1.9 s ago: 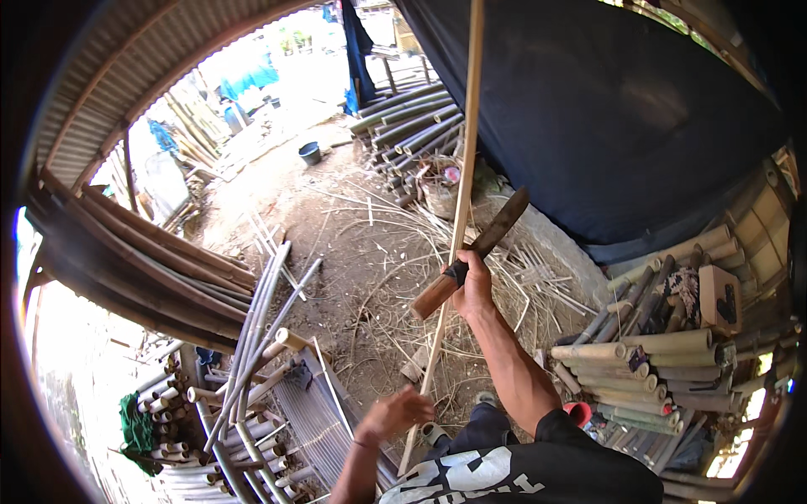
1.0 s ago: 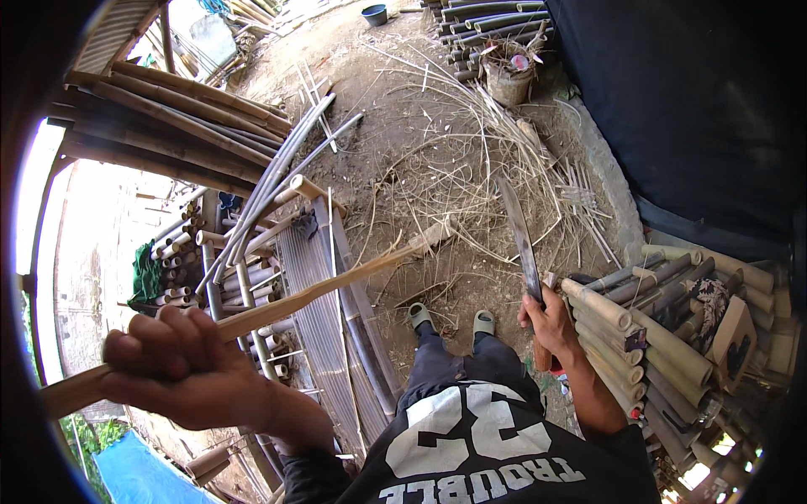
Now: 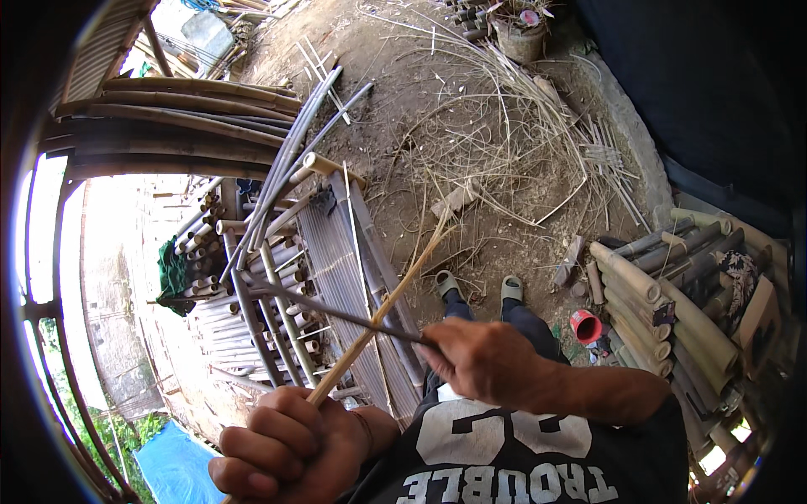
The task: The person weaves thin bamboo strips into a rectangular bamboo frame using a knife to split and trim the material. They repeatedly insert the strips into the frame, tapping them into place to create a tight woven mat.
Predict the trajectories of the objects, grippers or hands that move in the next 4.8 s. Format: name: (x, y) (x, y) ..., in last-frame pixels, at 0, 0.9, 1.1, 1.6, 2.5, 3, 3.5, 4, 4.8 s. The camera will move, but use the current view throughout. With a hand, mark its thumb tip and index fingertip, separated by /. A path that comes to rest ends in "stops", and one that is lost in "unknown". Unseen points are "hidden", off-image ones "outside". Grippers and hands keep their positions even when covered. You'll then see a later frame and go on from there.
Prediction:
large knife with wooden handle: (359, 321) (380, 287) (433, 255) (329, 343) (358, 298) (388, 264) (421, 252) (377, 350) (383, 339)
long flat bamboo strip: (353, 350) (351, 328) (333, 326) (348, 325) (347, 323) (346, 320) (341, 330) (387, 337) (392, 330)
left hand: outside/(277, 482) (204, 495)/(252, 468) (184, 478)/(229, 456) (204, 489)/(249, 456) (204, 490)/(251, 459) (199, 484)/(244, 453) (212, 488)/(239, 454) outside outside
right hand: (424, 357)/(436, 344) (408, 338)/(416, 325) (446, 283)/(457, 285) (397, 361)/(399, 342) (403, 329)/(416, 322) (419, 297)/(430, 292) (453, 285)/(465, 292) (446, 371)/(453, 355) (445, 362)/(454, 349)

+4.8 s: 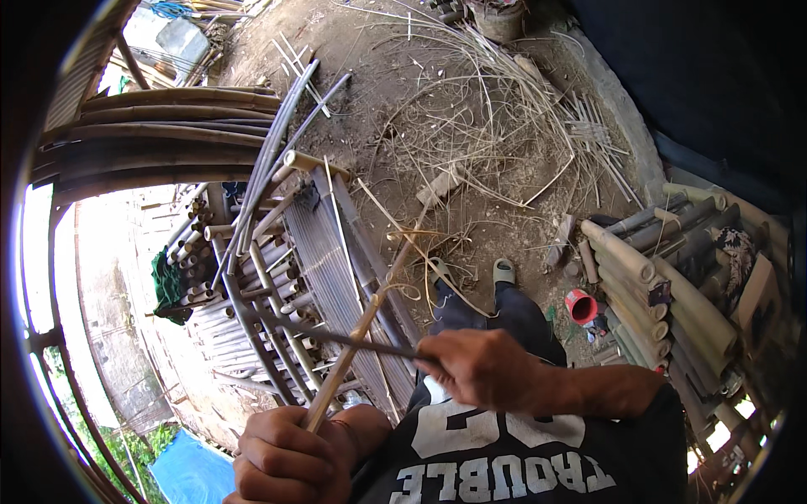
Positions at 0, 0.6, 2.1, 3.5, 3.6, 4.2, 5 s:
large knife with wooden handle: (359, 344) (361, 332) (487, 231) (231, 150) (230, 171) (292, 293) (261, 145)
long flat bamboo strip: (353, 345) (345, 336) (260, 283) (279, 228) (280, 230) (253, 205) (293, 190)
left hand: outside outside (341, 247)/(303, 236) (322, 323)/(336, 303) (319, 303)/(329, 285) (308, 296)/(319, 287) (348, 352)/(358, 333)
right hand: (424, 364)/(432, 350) (416, 341)/(427, 333) (481, 257)/(481, 268) (249, 171)/(266, 172) (251, 179)/(271, 171) (302, 289)/(316, 255) (273, 154)/(306, 139)

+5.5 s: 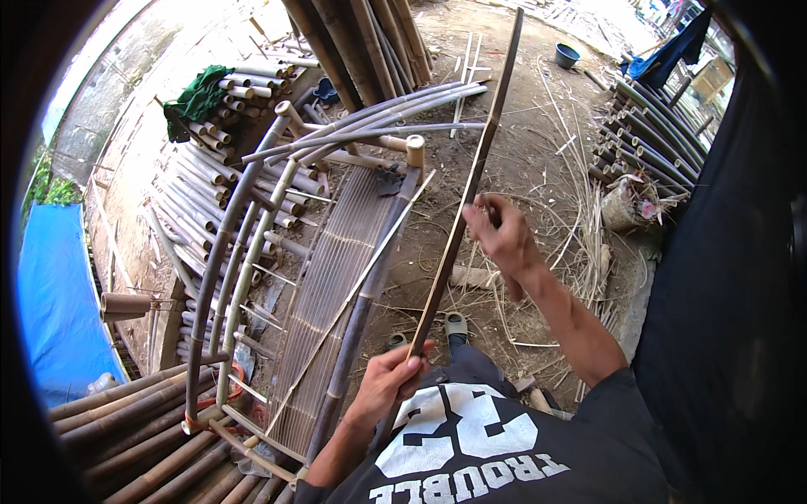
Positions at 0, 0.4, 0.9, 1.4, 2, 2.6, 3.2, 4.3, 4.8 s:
large knife with wooden handle: (489, 212) (440, 245) (470, 223) (520, 244) (345, 249) (313, 349) (309, 392) (320, 430) (300, 394)
long flat bamboo strip: (459, 227) (461, 210) (468, 220) (372, 312) (313, 265) (289, 361) (300, 367) stops
left hand: (416, 359)/(429, 346) (413, 354)/(421, 340) (376, 390)/(385, 385) (280, 338)/(260, 329) (384, 316)/(400, 303) (359, 462)/(358, 450) (373, 495)/(370, 482) (358, 494)/(372, 476) (360, 494)/(373, 478)
right hand: (467, 217)/(477, 231) (459, 278)/(485, 270) (503, 258)/(508, 241) (523, 269)/(513, 263) (335, 259)/(332, 259) (336, 359)/(330, 333) (328, 399)/(333, 384) (327, 423)/(328, 400) (313, 396)/(321, 377)

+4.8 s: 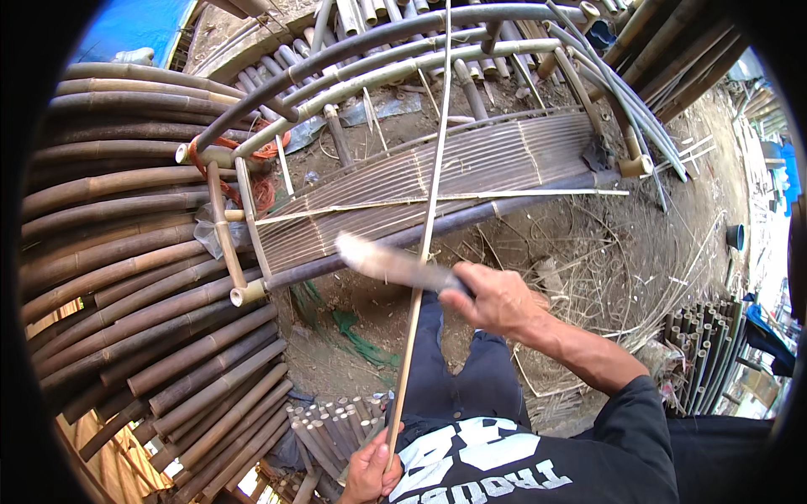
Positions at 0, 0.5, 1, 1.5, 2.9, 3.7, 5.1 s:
large knife with wooden handle: (416, 272) (445, 178) (404, 253) (501, 120) (639, 349) hidden (640, 120)
long flat bamboo strip: (429, 227) (428, 228) (421, 230) (422, 222) (567, 185) (460, 117) (530, 130)
left hand: (382, 442)/(398, 422) (380, 444)/(399, 426) (369, 441)/(402, 430) (358, 443)/(389, 441) (599, 275)/(583, 278) (489, 126)/(502, 133) (485, 130)/(472, 139)
right hand: (441, 298)/(461, 279) (464, 206)/(482, 207) (432, 280)/(453, 257) (495, 130)/(503, 151) (614, 365)/(602, 348) (755, 335)/(749, 323) (635, 146)/(652, 133)

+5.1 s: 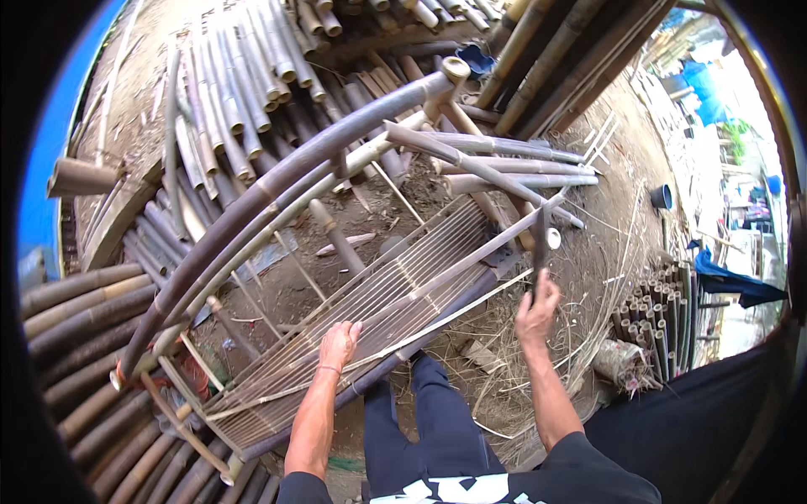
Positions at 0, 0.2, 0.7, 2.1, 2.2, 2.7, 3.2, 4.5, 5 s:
large knife with wooden handle: (540, 249) (490, 261) (442, 245) (444, 219) (392, 263) (386, 289) (295, 332) (286, 358) (325, 363)
long flat bamboo strip: (410, 296) (406, 295) (379, 282) (317, 314) (305, 327) (269, 361) stops
left hand: (361, 325)/(353, 331) (361, 321)/(352, 326) (348, 312)/(336, 309) (354, 318)/(329, 301) (335, 326)/(313, 314) (269, 371)/(247, 365) (255, 368)/(250, 366) (226, 393)/(219, 389) (275, 369)/(262, 363)
right hand: (534, 287)/(555, 265) (496, 297)/(501, 274) (445, 276)/(449, 254) (449, 241)/(442, 224) (416, 281)/(402, 263) (402, 307)/(387, 288) (316, 344)/(298, 331) (303, 376)/(292, 361) (336, 386)/(330, 367)

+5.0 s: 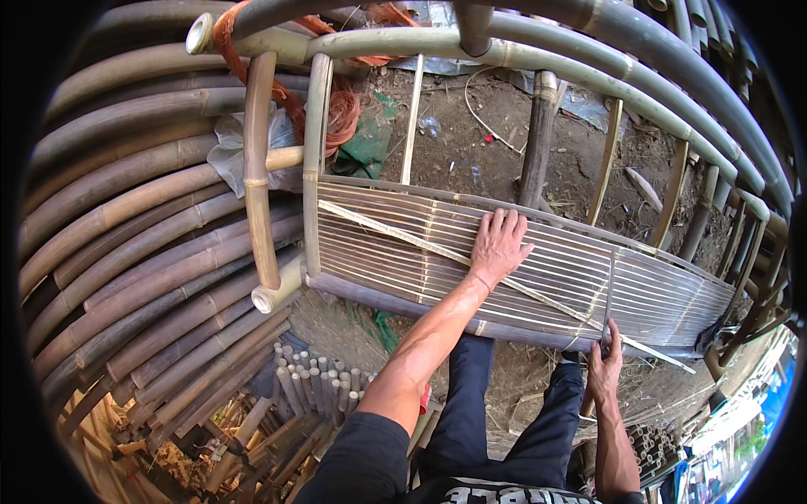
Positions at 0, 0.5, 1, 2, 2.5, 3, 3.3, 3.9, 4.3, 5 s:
large knife with wooden handle: (608, 309) (667, 381) (645, 404) (513, 464) (530, 487) (549, 459) (572, 433) (598, 417) stops
long flat bamboo strip: (530, 222) (531, 238) (504, 353) (550, 442) hidden outside (625, 478) (616, 461) stops
left hand: (532, 245)/(521, 218) (559, 256)/(533, 243) (509, 376)/(458, 355) (412, 479)/(416, 480) unknown
right hand: (596, 344)/(610, 319) (654, 383)/(676, 367) (632, 419)/(640, 408) (501, 467)/(495, 467) (522, 487)/(518, 487) (537, 467)/(537, 463) (558, 442)/(558, 438) (586, 423)/(581, 424) stops

